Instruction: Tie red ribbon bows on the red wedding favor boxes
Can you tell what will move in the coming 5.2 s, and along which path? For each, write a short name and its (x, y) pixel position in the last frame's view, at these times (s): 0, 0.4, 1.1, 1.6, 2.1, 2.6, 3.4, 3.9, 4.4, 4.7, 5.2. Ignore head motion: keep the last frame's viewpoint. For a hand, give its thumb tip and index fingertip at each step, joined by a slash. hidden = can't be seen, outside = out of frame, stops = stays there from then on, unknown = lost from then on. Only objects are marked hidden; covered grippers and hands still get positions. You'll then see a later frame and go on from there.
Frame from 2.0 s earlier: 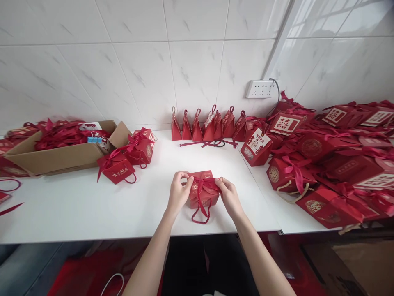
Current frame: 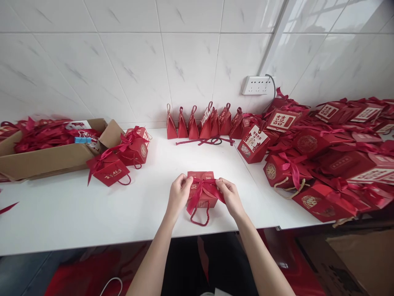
red favor box with ribbon bow and red cord handle: (202, 190) (203, 189) (204, 192) (206, 192) (208, 192) (208, 192) (206, 177) (201, 166) (198, 159) (196, 162) (196, 162)
red gift pouch with white illustrated card and window: (254, 144) (254, 144) (254, 144) (254, 144) (254, 144) (254, 144) (254, 144) (254, 144) (254, 144) (254, 143) (245, 167)
left hand: (192, 177)/(185, 188) (191, 177)/(186, 188) (199, 183)/(188, 192) (199, 188)/(190, 195) (196, 178)/(188, 191) (198, 181)/(191, 175) (197, 169)/(197, 159) (193, 158)/(196, 154) unknown
right hand: (215, 179)/(222, 192) (217, 181)/(223, 193) (218, 191)/(227, 207) (222, 207)/(231, 225) (221, 181)/(225, 194) (228, 191)/(224, 173) (212, 173)/(205, 166) (207, 161)/(202, 157) (204, 160)/(205, 149) (255, 141)/(268, 135) (265, 162)/(264, 155)

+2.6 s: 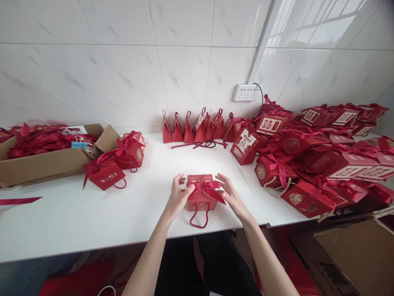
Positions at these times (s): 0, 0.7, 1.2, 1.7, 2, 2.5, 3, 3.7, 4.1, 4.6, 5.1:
red favor box with ribbon bow and red cord handle: (201, 192) (199, 179) (194, 169) (192, 163) stops
red gift pouch with white illustrated card and window: (244, 146) (244, 146) (244, 146) (244, 146) (244, 146) (234, 169) (211, 193) (158, 178) (154, 158) stops
red favor box with gold lettering and ribbon bow: (105, 173) (105, 173) (105, 173) (105, 173) (105, 173) (105, 173) (105, 173) (105, 173) (105, 173) (102, 177) (119, 192)
left hand: (192, 183)/(186, 177) (191, 171)/(191, 163) (187, 161)/(191, 158) unknown
right hand: (220, 192)/(216, 175) (205, 175)/(199, 169) (201, 164)/(196, 160) (198, 163)/(198, 153) (245, 145)/(256, 138) (251, 163)/(251, 156) (227, 170)/(221, 166) (214, 197)/(210, 201) (211, 210)/(209, 210) unknown

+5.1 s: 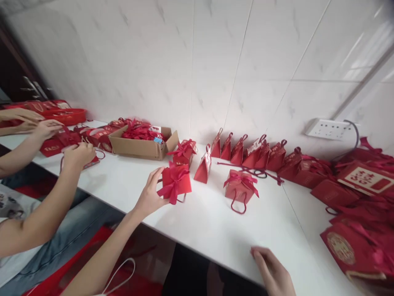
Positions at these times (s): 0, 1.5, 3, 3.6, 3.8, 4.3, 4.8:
red favor box with gold lettering and ribbon bow: (176, 181) (258, 258) (253, 251) (252, 250) (252, 252) (246, 235) (250, 238)
left hand: (173, 192)/(164, 165) (251, 229)/(246, 236) (240, 228)/(232, 241) (244, 249)/(234, 218) (252, 283)/(244, 223) (240, 214)/(236, 210) (248, 219)/(237, 218)
right hand: (253, 249)/(251, 252) (282, 239)/(278, 246) (282, 250)/(282, 252) (282, 282)/(278, 240) (262, 285)/(270, 233) (286, 256)/(268, 225) (283, 243)/(272, 243)

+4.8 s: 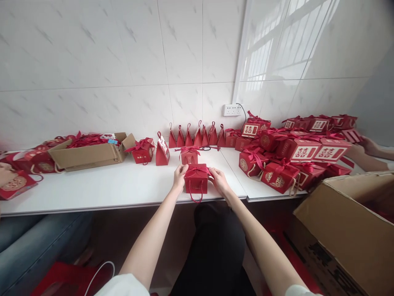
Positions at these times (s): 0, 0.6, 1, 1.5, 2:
red favor box with gold lettering and ribbon bow: (196, 178) (196, 178) (198, 179) (228, 161) (221, 162)
left hand: (189, 165)/(186, 171) (188, 166)/(185, 175) (186, 169)/(186, 176) (187, 175)/(186, 176) (184, 167)/(190, 172)
right hand: (208, 167)/(207, 174) (211, 170)/(208, 167) (203, 186)/(206, 165) (237, 158)/(222, 158) (222, 177)/(232, 155)

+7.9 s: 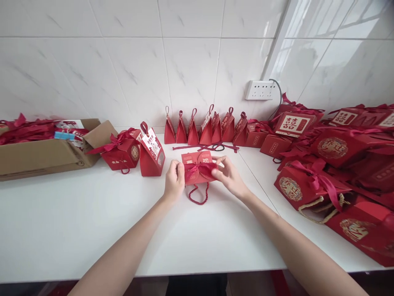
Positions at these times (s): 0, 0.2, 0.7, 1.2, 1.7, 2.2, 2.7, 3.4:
left hand: (183, 163)/(182, 171) (185, 165)/(182, 173) (190, 168)/(185, 174) (208, 185)/(201, 188) (184, 161)/(181, 169) (185, 164)/(183, 170) (186, 164)/(182, 167) (223, 192)/(217, 195)
right hand: (212, 171)/(215, 165) (205, 192)/(212, 151) (205, 187)/(212, 151) (203, 186)/(212, 153) (204, 185)/(212, 152) (205, 182)/(214, 150) (204, 187)/(215, 151) unknown

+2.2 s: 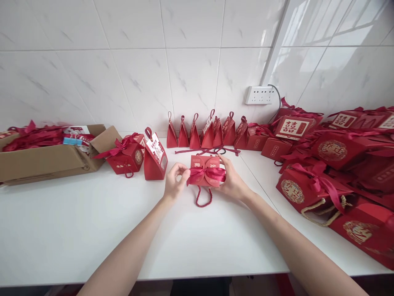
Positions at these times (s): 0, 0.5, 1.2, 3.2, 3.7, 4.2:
red favor box with ribbon bow and red cord handle: (205, 172) (201, 172) hidden hidden outside outside
left hand: (187, 168)/(186, 174) (188, 168)/(185, 170) (225, 194)/(219, 197) unknown

